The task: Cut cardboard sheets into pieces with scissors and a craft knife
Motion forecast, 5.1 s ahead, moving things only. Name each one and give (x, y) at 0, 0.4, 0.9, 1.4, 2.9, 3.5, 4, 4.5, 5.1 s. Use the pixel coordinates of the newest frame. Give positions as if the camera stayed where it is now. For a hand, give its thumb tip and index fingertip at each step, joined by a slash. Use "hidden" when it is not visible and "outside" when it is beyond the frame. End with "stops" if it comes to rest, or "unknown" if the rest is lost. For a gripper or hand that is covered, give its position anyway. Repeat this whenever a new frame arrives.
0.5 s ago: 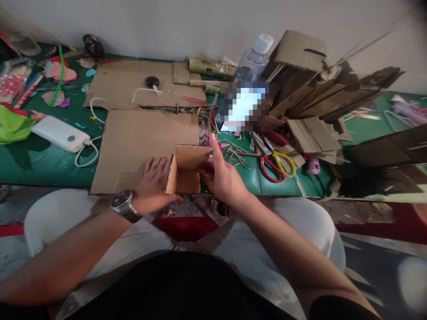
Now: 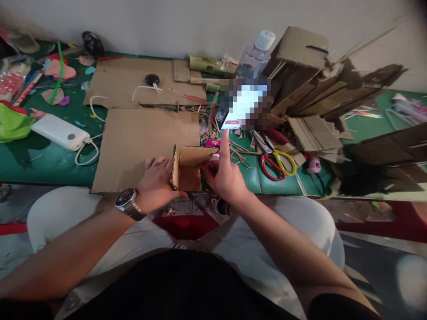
short cardboard piece: (175, 167) (177, 165) (170, 170) (168, 168) (148, 124) stops
long cardboard strip: (197, 156) (195, 153) (192, 158) (189, 157) (188, 116) stops
red-handled craft knife: (276, 136) (276, 136) (276, 136) (276, 136) (276, 136) (276, 136) (276, 136) (276, 135) (285, 124)
left hand: (187, 191)/(180, 169) (186, 190)/(177, 172) (184, 191)/(175, 168) (185, 189)/(173, 170) (177, 188)/(186, 171) (179, 188)/(186, 172) (179, 183)/(186, 172) (188, 181)/(192, 176) (190, 179)/(191, 173)
right hand: (205, 167)/(219, 131) (203, 167)/(211, 133) (202, 167)/(204, 137) (200, 166)/(204, 134) (197, 182)/(190, 173) (195, 182)/(191, 175) (195, 187)/(191, 185) (276, 139)/(274, 134) (281, 129)/(282, 117)

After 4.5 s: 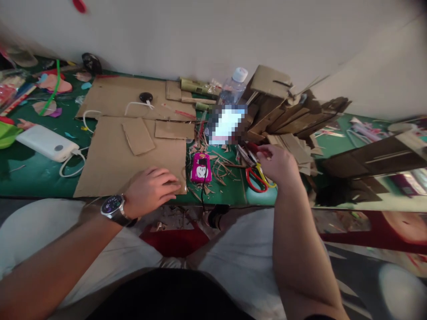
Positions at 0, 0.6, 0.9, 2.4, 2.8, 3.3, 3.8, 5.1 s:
large cardboard sheet: (133, 157) (133, 157) (133, 157) (123, 153) (130, 152) (149, 154) (153, 156) (158, 158)
red-handled craft knife: (257, 149) (262, 140) hidden (203, 198) (203, 187) stops
left hand: (176, 192)/(181, 187) (178, 189)/(179, 184) (175, 186)/(179, 183) (154, 182)/(167, 160) (152, 187)/(170, 161) (154, 192)/(177, 164) (154, 194)/(178, 165) (158, 194)/(179, 169)
right hand: (257, 152)/(255, 148) (259, 144)/(260, 133) unknown

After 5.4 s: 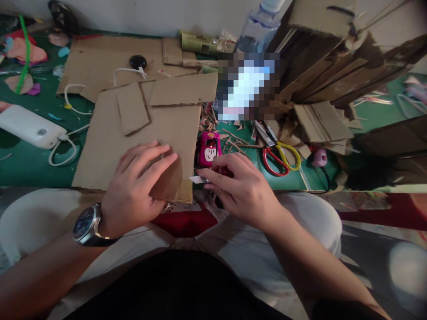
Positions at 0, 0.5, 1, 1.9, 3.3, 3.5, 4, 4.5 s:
red-handled craft knife: (213, 178) (213, 177) (214, 178) (216, 184) (210, 182) (205, 183) (210, 182) (212, 184)
left hand: (158, 185)/(180, 155) (162, 187)/(183, 159) (164, 187)/(183, 159) (165, 188)/(185, 160) (174, 187)/(188, 165) (174, 187)/(189, 166) (175, 185)/(185, 162) (170, 186)/(185, 165)
right hand: (209, 179)/(198, 173) (212, 179)/(199, 173) (213, 180)/(200, 174) (205, 182)/(202, 182) (205, 183)/(203, 181) (203, 185)/(201, 182) (206, 181)/(202, 179) (202, 189)/(202, 183)

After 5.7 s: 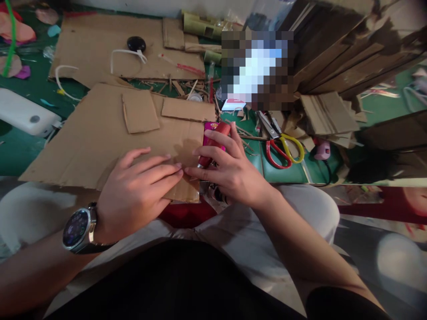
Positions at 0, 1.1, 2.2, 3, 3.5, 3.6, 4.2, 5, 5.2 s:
large cardboard sheet: (123, 142) (124, 143) (126, 142) (127, 142) stops
red-handled craft knife: (213, 147) (211, 145) (215, 144) (211, 144) (209, 146) (209, 146) (210, 149) (219, 178) (219, 178)
right hand: (208, 168)/(186, 172) (205, 167)/(185, 173) (212, 167)/(190, 172) (204, 170)/(185, 171) (206, 168)/(186, 175) (207, 168)/(186, 175) (209, 175)/(189, 182) (213, 182)/(209, 183) (210, 182)/(208, 185)

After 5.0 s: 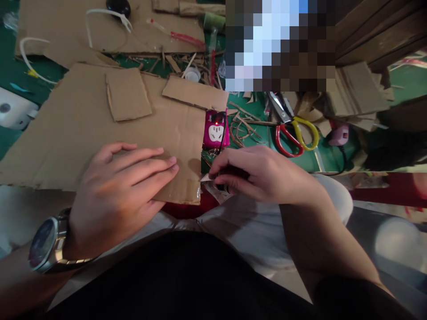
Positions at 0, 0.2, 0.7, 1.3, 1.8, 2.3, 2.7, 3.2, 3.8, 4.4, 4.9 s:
right hand: (217, 177)/(213, 178) (215, 176)/(212, 180) (214, 178)/(212, 184) (215, 177)/(214, 182) (213, 179)/(213, 183) (213, 182)/(215, 181) (211, 182)/(214, 180) (209, 183)/(213, 180) (208, 179)/(210, 178) (205, 183)/(207, 183) (209, 176)/(211, 175)

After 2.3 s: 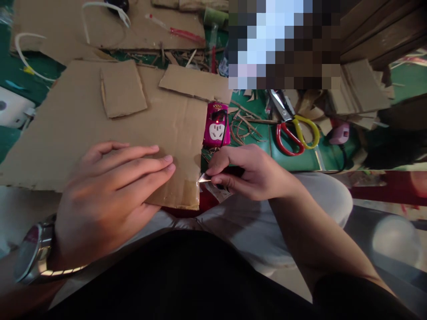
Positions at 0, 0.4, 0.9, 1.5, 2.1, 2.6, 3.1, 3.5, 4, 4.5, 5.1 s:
red-handled craft knife: (224, 172) (223, 173) (222, 172) (219, 171) (217, 173) (223, 166) (215, 174) (218, 171) (214, 177) (204, 183) (215, 180)
left hand: (157, 188)/(185, 174) (159, 188)/(185, 175) (158, 184)/(186, 170) (158, 184)/(185, 172) (156, 185)/(185, 175) (160, 185)/(186, 177) (161, 185)/(181, 176) (163, 186)/(182, 176) (165, 184)/(184, 174) stops
right hand: (211, 182)/(213, 181) (209, 182)/(213, 179) (207, 182)/(212, 180) (206, 179)/(209, 177) (203, 182)/(205, 182) (207, 176)/(210, 175) (202, 181)/(204, 184) (202, 179)/(202, 174) (200, 180)/(198, 179) (198, 181)/(197, 179) (202, 182)/(200, 180)

